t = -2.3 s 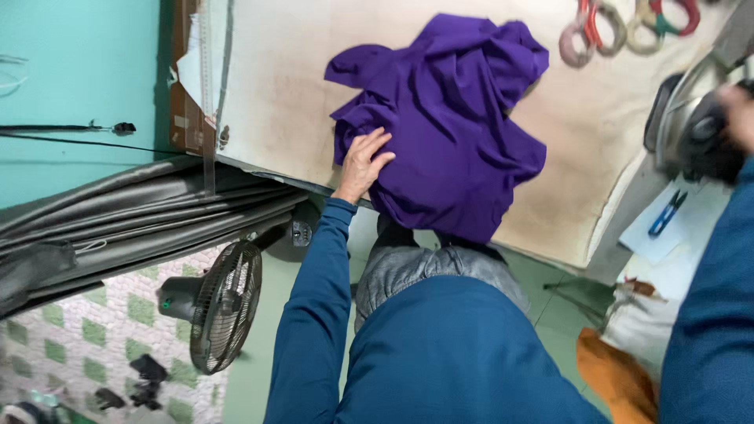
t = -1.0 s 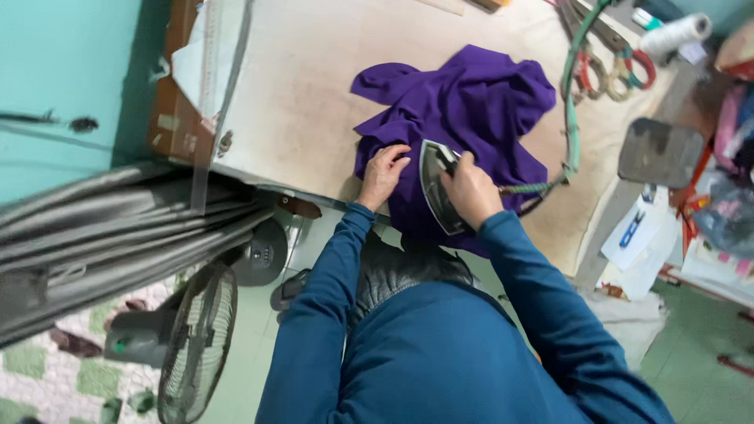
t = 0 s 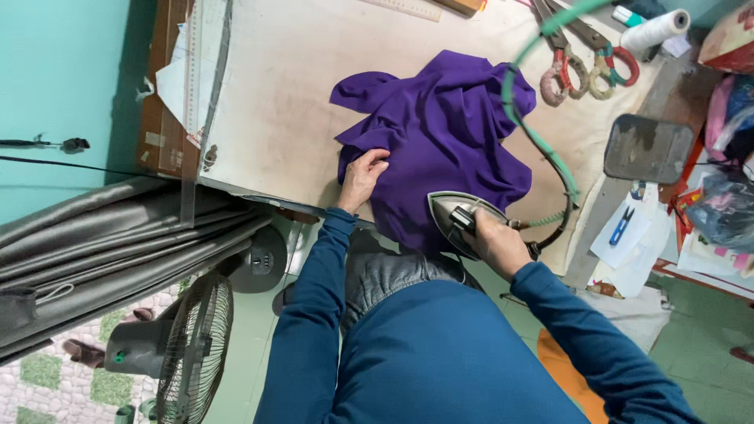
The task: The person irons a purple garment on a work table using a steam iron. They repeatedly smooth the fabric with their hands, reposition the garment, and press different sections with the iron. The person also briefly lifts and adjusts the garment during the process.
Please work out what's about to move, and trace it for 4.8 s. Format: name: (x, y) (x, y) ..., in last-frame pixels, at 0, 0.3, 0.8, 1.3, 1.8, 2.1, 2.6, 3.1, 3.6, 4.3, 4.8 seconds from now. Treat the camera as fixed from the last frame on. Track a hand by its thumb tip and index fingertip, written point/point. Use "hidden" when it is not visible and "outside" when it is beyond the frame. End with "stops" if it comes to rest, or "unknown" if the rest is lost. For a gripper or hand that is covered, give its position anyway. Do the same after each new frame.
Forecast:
purple garment: (436, 144) (436, 144) (436, 144) (438, 150) (424, 147) (415, 139) (409, 139) stops
steam iron: (469, 224) (430, 192) (465, 200) (633, 161) (642, 148) (642, 148) (642, 148) (642, 148) (642, 148) (631, 156) (449, 231)
left hand: (386, 164)/(389, 152) (385, 165)/(384, 149) (386, 165)/(383, 148) (372, 164)/(340, 156) (355, 136)/(349, 130) (344, 115)/(329, 98) (409, 189)/(398, 160) (408, 182)/(389, 141) (416, 183)/(411, 161) (414, 194)/(419, 185) (424, 164)/(420, 163)
right hand: (457, 238)/(475, 225) (418, 189)/(435, 175) (467, 190)/(484, 181) (640, 129)/(656, 138) (556, 157)/(590, 140) (494, 158)/(502, 155) (424, 223)/(444, 187) (417, 232)/(431, 191) (458, 202)/(476, 166) (631, 148)/(644, 143) (439, 229)/(451, 212)

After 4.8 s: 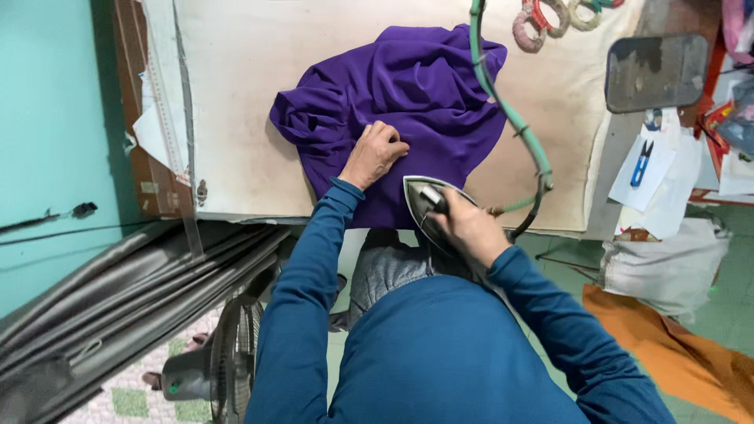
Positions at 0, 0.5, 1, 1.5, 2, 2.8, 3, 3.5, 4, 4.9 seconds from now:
steam iron: (443, 214) (428, 197) (451, 206) (452, 195) (649, 78) (658, 87) (658, 87) (647, 80) (589, 112) (438, 180)
left hand: (408, 148)/(404, 149) (376, 150)/(378, 145) (363, 145)/(374, 135) (355, 151)/(359, 139) (336, 162)/(314, 160) (346, 142)/(329, 130) (415, 169)/(396, 147) (426, 178)/(417, 158) (404, 180)/(396, 162) (378, 130)/(383, 125)
right hand: (434, 213)/(444, 193) (424, 201)/(438, 186) (454, 219)/(466, 197) (456, 184)/(466, 168) (644, 41)/(668, 43) (467, 118)/(472, 85) (426, 202)/(418, 157) (660, 50)/(702, 34) (591, 95)/(601, 83) (431, 179)/(448, 158)

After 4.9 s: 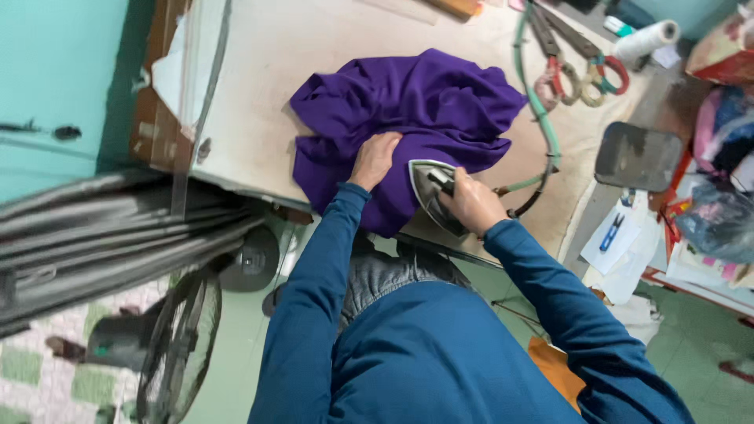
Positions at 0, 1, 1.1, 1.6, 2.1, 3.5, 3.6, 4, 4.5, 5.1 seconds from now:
steam iron: (445, 196) (463, 220) (460, 206) (481, 200) (501, 209) (449, 187) (452, 180) (474, 186) (523, 210) (583, 204)
left hand: (398, 137)/(403, 134) (418, 202)/(397, 156) (415, 207)/(395, 156) (412, 210)/(390, 158) (412, 186)/(392, 151) (404, 212)/(392, 160) (405, 212)/(392, 160) (406, 213)/(392, 160) (368, 154)/(355, 133) (347, 116)/(341, 107)
right hand: (438, 193)/(458, 178) (463, 221)/(477, 206) (457, 205)/(473, 193) (479, 184)/(496, 181) (495, 204)/(511, 201) (447, 187)/(463, 179) (452, 181)/(468, 173) (472, 179)/(487, 174) (530, 201)/(541, 202) (469, 149)/(477, 138)

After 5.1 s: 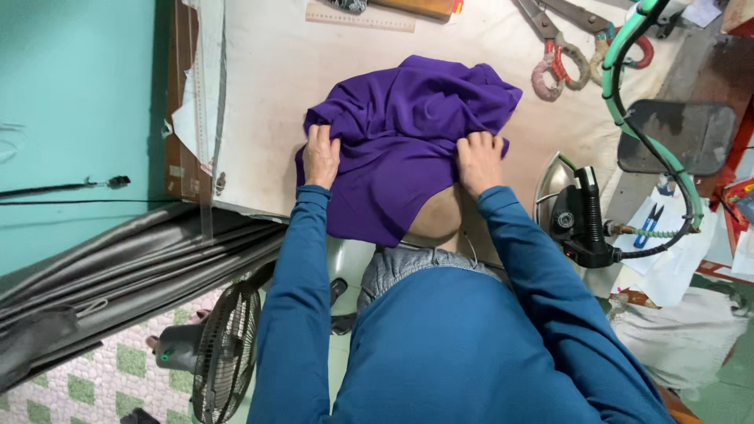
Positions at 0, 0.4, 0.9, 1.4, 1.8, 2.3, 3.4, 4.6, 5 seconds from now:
purple garment: (405, 141) (436, 119) (428, 120) (421, 119) (421, 119) (421, 119) (430, 118) (439, 100) (415, 101)
steam iron: (573, 214) (573, 214) (567, 209) (493, 210) (442, 214) (407, 223) (499, 232) (462, 199) (414, 201)
left hand: (338, 138)/(331, 131) (385, 69)/(382, 46) (347, 133)/(346, 129) (422, 241)/(405, 210) (406, 243)/(397, 215) (376, 229)/(371, 210) (387, 192)/(385, 182) (400, 191)/(393, 179) (375, 193)/(371, 179)
right hand: (462, 157)/(469, 144) (529, 142)/(532, 137) (574, 198)/(600, 202) (494, 190)/(512, 186) (438, 225)/(454, 209) (401, 223)/(420, 217) (496, 221)/(518, 221) (449, 201)/(472, 195) (414, 207)/(435, 198)

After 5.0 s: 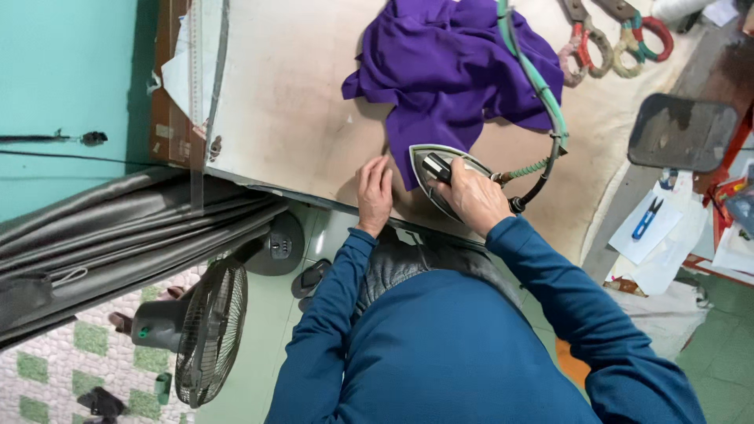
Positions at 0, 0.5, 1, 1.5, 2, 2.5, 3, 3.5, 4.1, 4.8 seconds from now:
purple garment: (448, 73) (448, 73) (448, 73) (462, 76) (457, 92) (400, 83) (411, 75) (452, 73) (446, 89) (441, 92)
steam iron: (450, 179) (434, 184) (461, 189) (535, 200) (685, 141) stops
left hand: (392, 170)/(389, 155) (386, 147)/(385, 133) (397, 163)/(388, 147) (412, 158)/(391, 144) (289, 147)/(287, 146) (360, 151)/(360, 155) (367, 100)/(369, 117) (359, 113)/(359, 118) (382, 148)/(376, 156) (386, 152)/(378, 160)
right hand: (437, 187)/(458, 179) (427, 190)/(451, 185) (456, 186)/(481, 182) (531, 176)/(551, 174) (677, 105)/(699, 116) (472, 158)/(479, 137) (541, 102)/(536, 101) (559, 147)/(563, 147) (471, 179)/(472, 170) (444, 222)/(453, 181)

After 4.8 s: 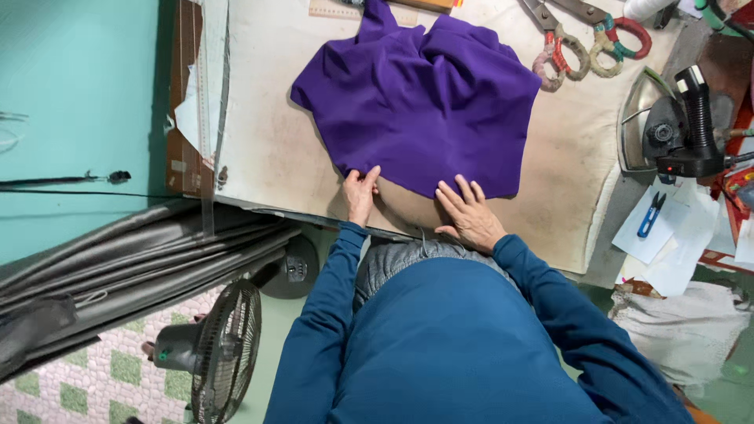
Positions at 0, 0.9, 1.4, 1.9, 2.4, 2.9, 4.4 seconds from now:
purple garment: (422, 108) (417, 116) (411, 107) (402, 108) (411, 107) (417, 108) (401, 104)
steam iron: (667, 130) (561, 149) (411, 191) (390, 185) (446, 204) (473, 218) (437, 201)
left hand: (378, 169)/(372, 177) (374, 168)/(372, 178) (368, 160)/(365, 167) (355, 154)/(358, 161) (356, 154)/(358, 162) (357, 153)/(358, 160) (364, 172)/(368, 186)
right hand: (436, 230)/(439, 189) (564, 126)/(573, 126) (401, 195)/(416, 180) (384, 194)/(395, 171) (444, 224)/(455, 204) (471, 233)/(484, 218) (428, 214)/(447, 198)

